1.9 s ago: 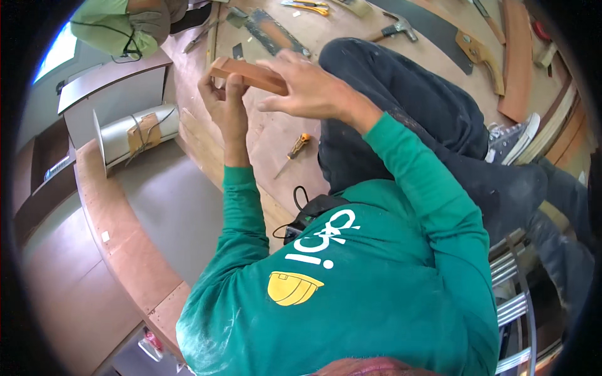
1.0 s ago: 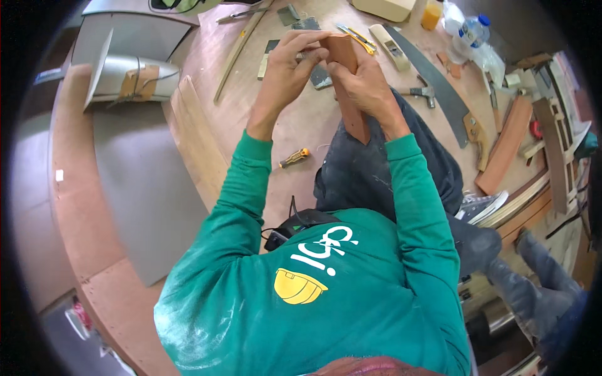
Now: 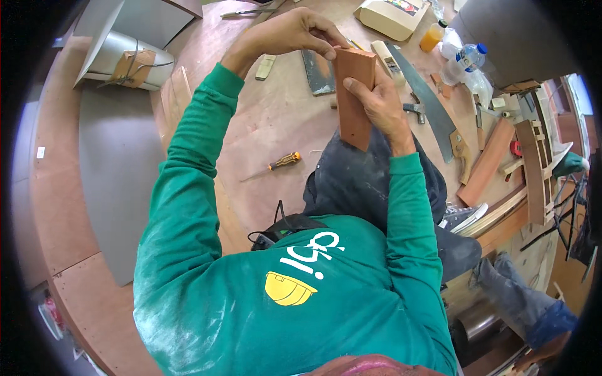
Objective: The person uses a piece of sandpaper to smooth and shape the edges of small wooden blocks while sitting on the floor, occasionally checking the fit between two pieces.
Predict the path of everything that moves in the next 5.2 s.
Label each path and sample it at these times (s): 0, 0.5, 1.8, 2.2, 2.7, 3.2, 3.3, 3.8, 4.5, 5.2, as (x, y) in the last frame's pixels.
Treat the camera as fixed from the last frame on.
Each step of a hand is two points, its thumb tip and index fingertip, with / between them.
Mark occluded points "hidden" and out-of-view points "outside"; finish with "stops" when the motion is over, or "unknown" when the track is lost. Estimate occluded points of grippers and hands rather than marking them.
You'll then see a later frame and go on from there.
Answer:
reddish-brown wooden plank with angled end: (355, 98) (357, 102) (355, 103) (353, 104) (354, 104) (328, 95) (314, 113) (313, 128) (291, 99) (283, 96)
left hand: (335, 58)/(344, 48) (336, 58)/(343, 50) (342, 64)/(344, 51) (337, 62)/(356, 51) (339, 64)/(355, 54) (296, 85)/(310, 72) (271, 97)/(281, 85) (255, 111)/(259, 103) (280, 89)/(262, 77) (262, 75)/(275, 78)
right hand: (347, 80)/(346, 59) (359, 70)/(359, 56) (350, 69)/(348, 60) (350, 71)/(348, 61) (349, 73)/(348, 60) (319, 100)/(323, 81) (307, 118)/(311, 98) (275, 141)/(275, 101) (313, 131)/(308, 105) (361, 145)/(370, 118)

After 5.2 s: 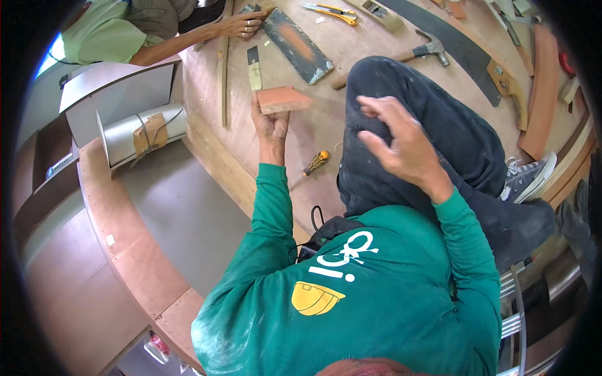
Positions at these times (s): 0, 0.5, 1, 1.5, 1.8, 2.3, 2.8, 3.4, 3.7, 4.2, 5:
reddish-brown wooden plank with angled end: (283, 99) (262, 68) (319, 70) (323, 71) (321, 69) (315, 60) (415, 91) (414, 71) (416, 69) (432, 51) (476, 85)
left hand: (250, 93)/(267, 85) (250, 62)/(289, 47) (331, 50)/(381, 47) (344, 52)/(398, 55) (342, 53)/(398, 55) (345, 50)/(395, 47) (420, 94)/(384, 25) (418, 53)/outside (423, 45)/outside outside (377, 2)/outside
right hand: (368, 136)/(364, 100) (447, 131)/(457, 104) (441, 134)/(454, 107) (449, 125)/(459, 102) (450, 121)/(458, 100) (454, 119)/(460, 100) (499, 124)/(489, 107) (424, 131)/(436, 106) (426, 125)/(437, 104) (465, 96)/(459, 91) (508, 127)/(500, 122)

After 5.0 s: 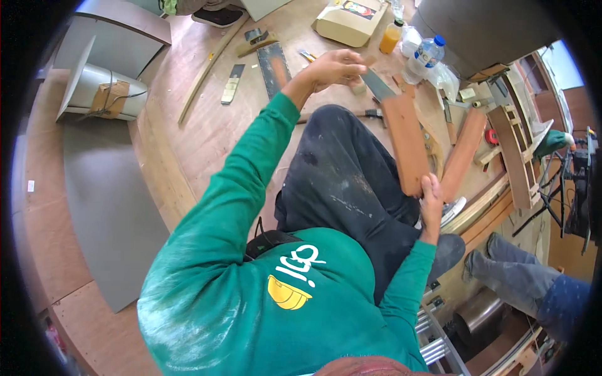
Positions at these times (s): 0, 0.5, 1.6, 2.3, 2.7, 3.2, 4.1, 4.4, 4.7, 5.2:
reddish-brown wooden plank with angled end: (406, 143) (445, 167) (440, 163) stops
small thin wood piece: (366, 63) (291, 77) (397, 140) (406, 109) (386, 106) (348, 92) (322, 86) (322, 85) (328, 87) (324, 78)
long dark sanding board with orange dust: (276, 71) (276, 71) (279, 80) (309, 77) (312, 80) (317, 83) (310, 78) stops
left hand: (361, 69)/(360, 65) (285, 85)/(289, 79) (291, 82)/(260, 78) (298, 87)/(295, 72) (295, 68)/(275, 55) (299, 71)/(283, 55) (300, 71)/(284, 54) (300, 72)/(284, 55) (300, 71)/(284, 55) (305, 70)/(287, 53)
right hand: (426, 176)/(420, 174) (436, 190)/(443, 195) (392, 144)/(388, 144) (404, 113)/(401, 112) (385, 115)/(387, 109) (346, 97)/(351, 90) (321, 95)/(328, 85) (325, 91)/(328, 85) (334, 85)/(333, 82) (325, 81)/(327, 78)

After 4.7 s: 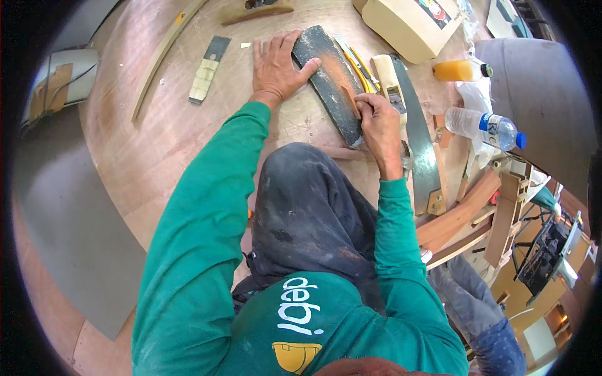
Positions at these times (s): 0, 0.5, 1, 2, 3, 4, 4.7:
small thin wood piece: (352, 102) (351, 90) (336, 82) (352, 129) (333, 68) (350, 126) (331, 48)
left hand: (317, 62)/(299, 32) (325, 63)/(304, 29) (314, 53)/(303, 28) (307, 52)/(299, 30) (316, 53)/(307, 29) (310, 53)/(302, 30) (316, 53)/(309, 30)
right hand: (362, 103)/(360, 97) (351, 94)/(355, 90) (340, 93)/(343, 89) (352, 121)/(353, 118) (342, 86)/(343, 78) (350, 120)/(353, 115) (338, 59)/(342, 57)

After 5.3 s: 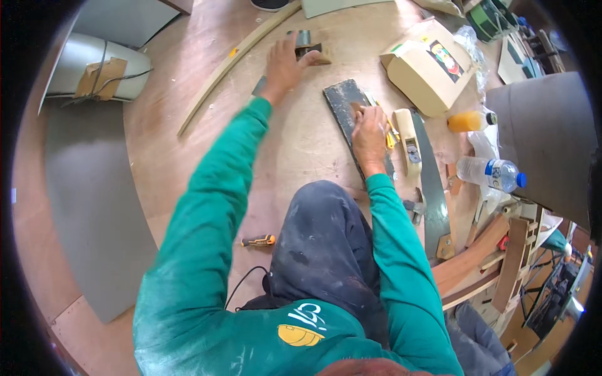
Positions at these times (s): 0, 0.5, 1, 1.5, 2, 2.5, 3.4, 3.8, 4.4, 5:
small thin wood piece: (357, 108) (351, 109) (352, 109) (352, 108) (352, 108) (352, 107) (351, 106) (353, 106) (354, 105) (311, 107)
small brown wooden spokeshave plane: (310, 55) (252, 82) stops
small dark gray sandpaper sheet: (301, 39) (301, 39) (293, 56) (286, 38) (302, 16) (387, 100) (356, 128) (323, 121) (298, 134) (281, 128)
left hand: (312, 62)/(300, 41) (248, 96)/(243, 74) (266, 63)/(256, 60) (258, 35)/(254, 36) (257, 22)/(269, 18) (336, 95)/(325, 74) (288, 118)/(281, 105) (303, 118)/(292, 103) (299, 115)/(291, 97) (310, 130)/(297, 111)
right hand: (357, 114)/(362, 112) (353, 115)/(359, 113) (354, 114)/(359, 113) (354, 114)/(357, 114) (355, 114)/(358, 113) (355, 118)/(358, 109) (355, 113)/(359, 111) (356, 111)/(360, 110) (359, 111)/(362, 108) (316, 112)/(319, 111)

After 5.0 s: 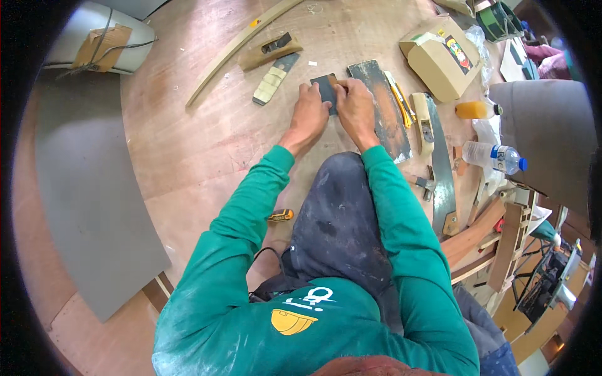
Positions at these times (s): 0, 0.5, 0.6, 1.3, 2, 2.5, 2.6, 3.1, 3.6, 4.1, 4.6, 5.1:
small thin wood piece: (334, 82) (337, 96) (335, 91) (339, 89) (339, 101) (334, 80) (331, 79) (329, 72) (334, 91) (335, 96) (339, 96) (336, 78)
left hand: (329, 105)/(316, 85) (328, 107)/(323, 81) (328, 108)/(324, 82) (328, 108)/(325, 84) (328, 112)/(325, 92) (331, 110)/(327, 90) (329, 111)/(326, 91) (330, 108)/(326, 88) (332, 111)/(325, 87) (334, 109)/(325, 75) (331, 107)/(327, 83) (334, 108)/(329, 85)
right hand: (339, 87)/(341, 87) (339, 97)/(342, 98) (337, 91)/(342, 93) (341, 92)/(345, 93) (340, 102)/(343, 101) (335, 85)/(339, 87) (335, 87)/(339, 86) (333, 77)/(339, 78) (336, 94)/(343, 99) (337, 101)/(343, 103) (341, 97)/(345, 97) (338, 83)/(343, 84)

